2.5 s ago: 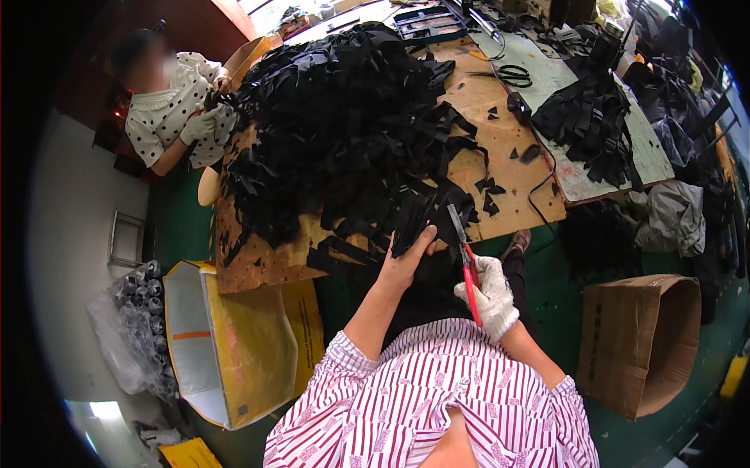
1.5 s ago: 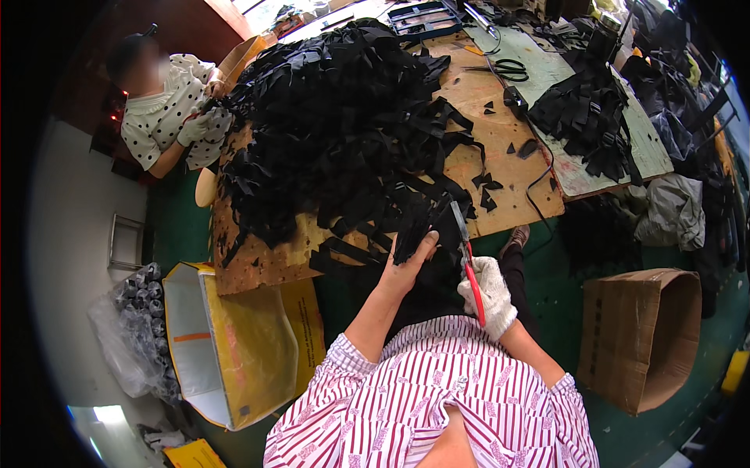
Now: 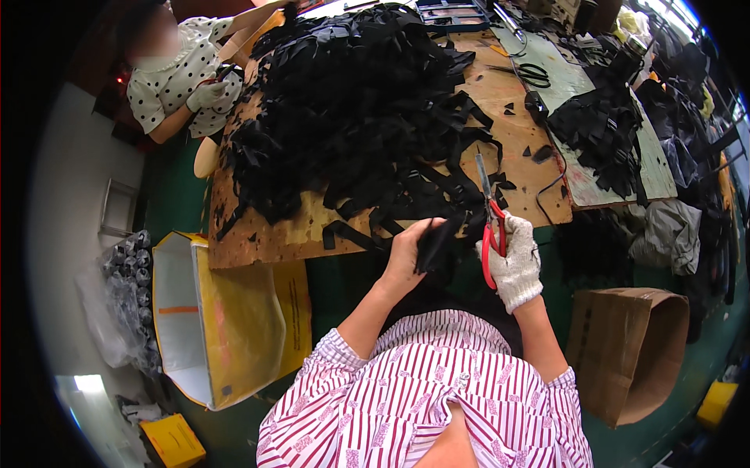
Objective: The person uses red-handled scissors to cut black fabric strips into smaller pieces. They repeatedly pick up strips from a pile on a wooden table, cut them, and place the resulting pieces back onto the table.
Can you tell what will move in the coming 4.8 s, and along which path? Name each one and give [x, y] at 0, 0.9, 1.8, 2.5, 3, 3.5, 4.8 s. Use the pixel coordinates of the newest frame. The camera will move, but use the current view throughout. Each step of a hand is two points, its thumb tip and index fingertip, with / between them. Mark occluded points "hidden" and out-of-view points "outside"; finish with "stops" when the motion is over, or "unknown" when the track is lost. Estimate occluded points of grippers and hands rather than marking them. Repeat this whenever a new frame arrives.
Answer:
red-handled scissors: [490, 213] [500, 220] [514, 236] [520, 213] [496, 233] [513, 237] [503, 241]
bunch of black fabric strips: [441, 243] [414, 225] [315, 203] [431, 251] [450, 257] [396, 227] [341, 223]
left hand: [452, 241]/[455, 228] [429, 219]/[432, 213] [352, 201]/[339, 176] [430, 229]/[449, 228] [476, 271]/[480, 262] [380, 210]/[396, 218] [344, 220]/[330, 204]
right hand: [482, 246]/[503, 221] [479, 248]/[498, 224] [490, 259]/[514, 241] [505, 240]/[528, 212] [477, 261]/[494, 238] [490, 260]/[509, 241] [484, 268]/[499, 249]

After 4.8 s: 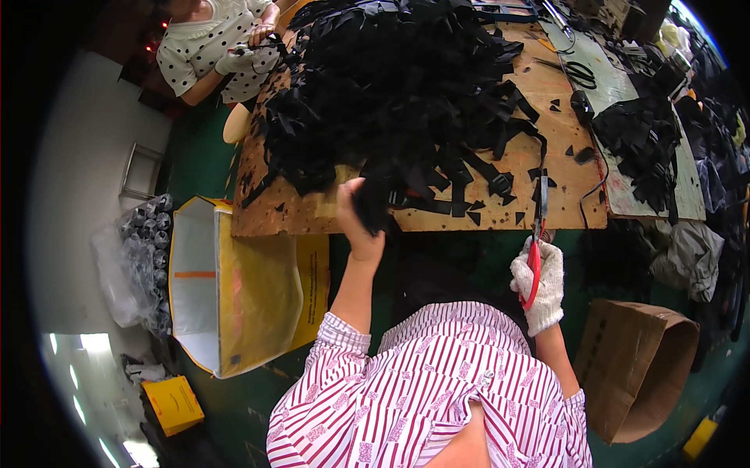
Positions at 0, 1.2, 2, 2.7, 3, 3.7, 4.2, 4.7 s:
red-handled scissors: [538, 238] [535, 245] [492, 250] [500, 251] [500, 250] [501, 248] [534, 219] [531, 219]
bunch of black fabric strips: [375, 201] [376, 187] [430, 202] [454, 221] [455, 221] [457, 230] [475, 249] [500, 265]
left hand: [377, 198]/[365, 180] [393, 190]/[390, 177] [451, 207]/[448, 192] [476, 225]/[474, 227] [472, 229]/[471, 224] [470, 239]/[470, 230] [477, 260]/[481, 231] [497, 271]/[509, 236]
right hand: [516, 262]/[533, 246] [502, 270]/[521, 245] [482, 284]/[494, 257] [488, 281]/[500, 255] [487, 280]/[497, 260] [491, 276]/[498, 258] [512, 247]/[536, 228] [517, 248]/[529, 226]

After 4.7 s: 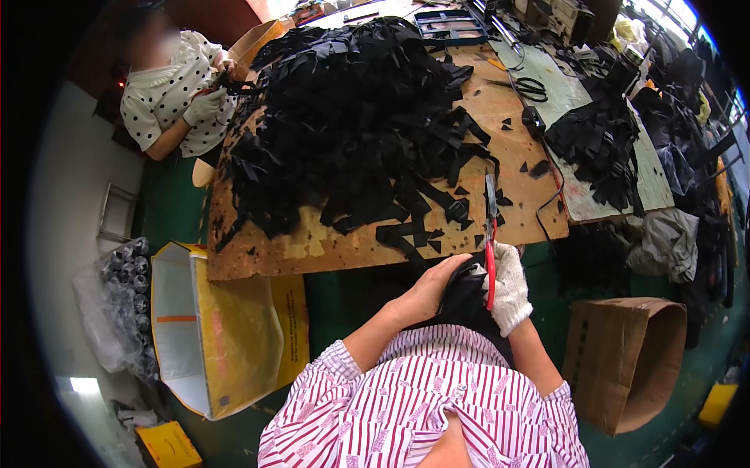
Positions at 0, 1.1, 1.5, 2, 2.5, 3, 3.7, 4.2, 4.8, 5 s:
red-handled scissors: [490, 240] [528, 248] [529, 254] [527, 255] [527, 262] [524, 264] [529, 265] [531, 267] [496, 276] [495, 276]
bunch of black fabric strips: [464, 288] [449, 190] [326, 193] [422, 128] [466, 124] [467, 112] [451, 77] [319, 121] [429, 216] [433, 219]
left hand: [462, 294]/[470, 259] [438, 188]/[443, 171] [358, 182]/[355, 180] [425, 139]/[429, 134] [458, 126]/[456, 122] [464, 120]/[458, 110] [463, 92]/[455, 84] [390, 118]/[397, 106] [457, 218]/[454, 216] [461, 221]/[459, 221]
right hand: [479, 270]/[489, 247] [506, 268]/[519, 259] [506, 272]/[518, 262] [503, 275]/[518, 265] [505, 279]/[517, 270] [504, 280]/[517, 272] [505, 281]/[519, 273] [503, 287]/[520, 275] [476, 312]/[505, 278] [477, 309]/[507, 274]

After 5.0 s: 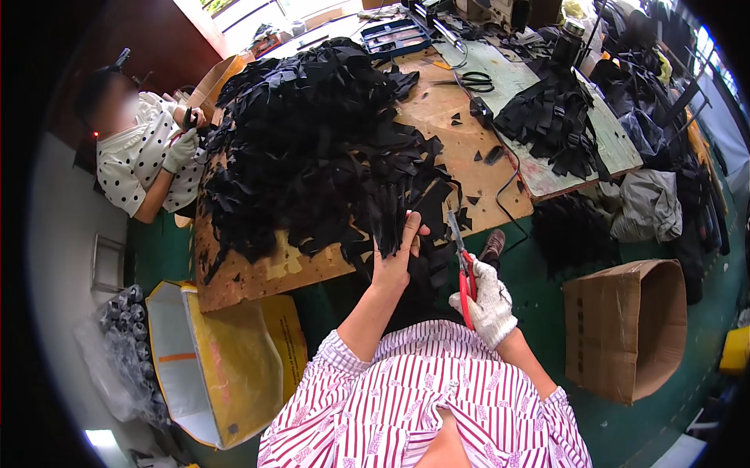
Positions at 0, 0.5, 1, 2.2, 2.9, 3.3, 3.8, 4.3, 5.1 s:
red-handled scissors: [463, 263] [463, 260] [462, 262] [461, 264] [482, 228] [476, 235] [499, 236] [498, 245] [493, 248]
bunch of black fabric strips: [390, 219] [409, 230] [414, 238] [413, 249] [448, 274] [449, 278] [355, 233] [387, 127] [324, 127]
left hand: [416, 216]/[415, 217] [433, 227]/[433, 233] [435, 237]/[436, 246] [430, 256]/[431, 250] [450, 270]/[454, 253] [453, 279]/[454, 262] [377, 227]/[374, 220] [378, 141]/[375, 127] [332, 126]/[316, 111]
right hand: [452, 299]/[474, 260] [450, 290]/[465, 264] [455, 289]/[462, 266] [457, 282]/[457, 271] [476, 259]/[491, 235] [469, 262]/[479, 244] [476, 262]/[494, 248] [478, 269]/[495, 254] [472, 272]/[489, 256]

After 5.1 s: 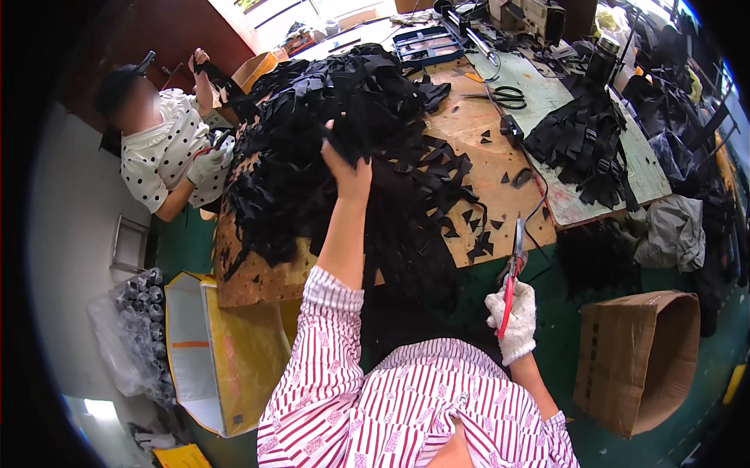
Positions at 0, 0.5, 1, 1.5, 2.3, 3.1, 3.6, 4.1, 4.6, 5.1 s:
red-handled scissors: [512, 276] [494, 283] [474, 283] [478, 281] [506, 272] [505, 281] [504, 282] [500, 281] [507, 285] [501, 194]
bunch of black fabric strips: [349, 140] [407, 227] [425, 244] [435, 253] [402, 242] [441, 159] [429, 151] [455, 168] [420, 138] [457, 240]
left hand: [357, 141]/[341, 124] [420, 236]/[423, 224] [433, 242]/[442, 235] [450, 258]/[450, 240] [429, 258]/[427, 243] [433, 168]/[425, 160] [433, 169]/[417, 153] [432, 170]/[434, 162] [417, 150]/[407, 139] [456, 232]/[453, 218]
right hand: [488, 300]/[508, 283] [472, 315]/[495, 288] [460, 318]/[488, 280] [462, 311]/[483, 285] [491, 289]/[500, 278] [492, 297]/[500, 287] [491, 298]/[500, 288] [486, 299]/[496, 290] [491, 301]/[502, 290] [488, 210]/[493, 210]

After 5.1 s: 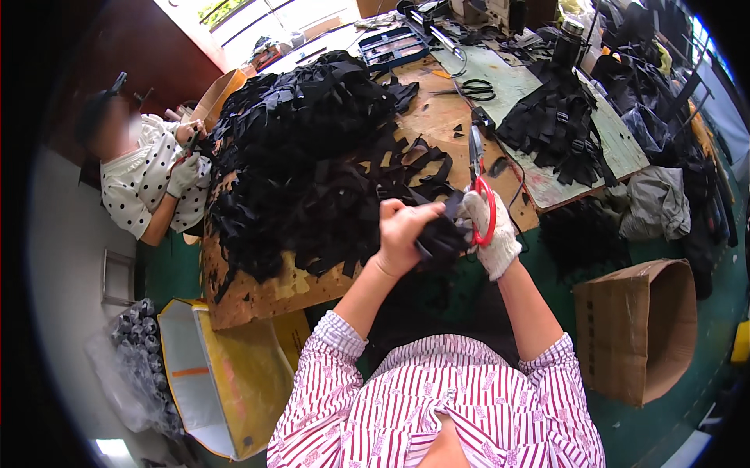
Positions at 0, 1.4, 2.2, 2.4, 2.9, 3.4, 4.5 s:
red-handled scissors: [478, 184] [466, 266] [457, 271] [457, 270] [453, 268] [489, 243] [425, 106]
bunch of black fabric strips: [441, 234] [407, 233] [406, 239] [410, 246] [409, 251] [368, 270] [337, 243]
left hand: [439, 226]/[433, 212] [436, 243]/[430, 238] [425, 250]/[419, 244] [428, 255]/[424, 246] [423, 259]/[422, 253] [356, 240]/[376, 236] [367, 240]/[365, 231]
right hand: [467, 201]/[472, 201] [460, 298]/[478, 260] [450, 302]/[463, 273] [450, 298]/[464, 270] [447, 299]/[462, 270] [470, 270]/[487, 253] [424, 130]/[442, 117]

